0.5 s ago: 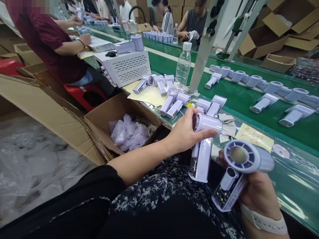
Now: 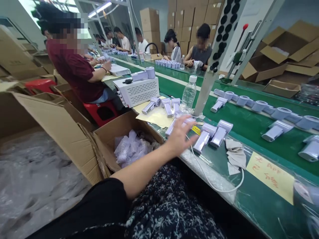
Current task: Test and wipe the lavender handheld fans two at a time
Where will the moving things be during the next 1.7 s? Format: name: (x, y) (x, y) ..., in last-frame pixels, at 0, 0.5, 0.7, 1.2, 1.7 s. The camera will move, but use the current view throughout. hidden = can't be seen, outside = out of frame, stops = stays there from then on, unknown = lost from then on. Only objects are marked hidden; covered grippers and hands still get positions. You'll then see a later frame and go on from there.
lavender handheld fan: (240, 183) (265, 183) (248, 166) (243, 188) (222, 186)

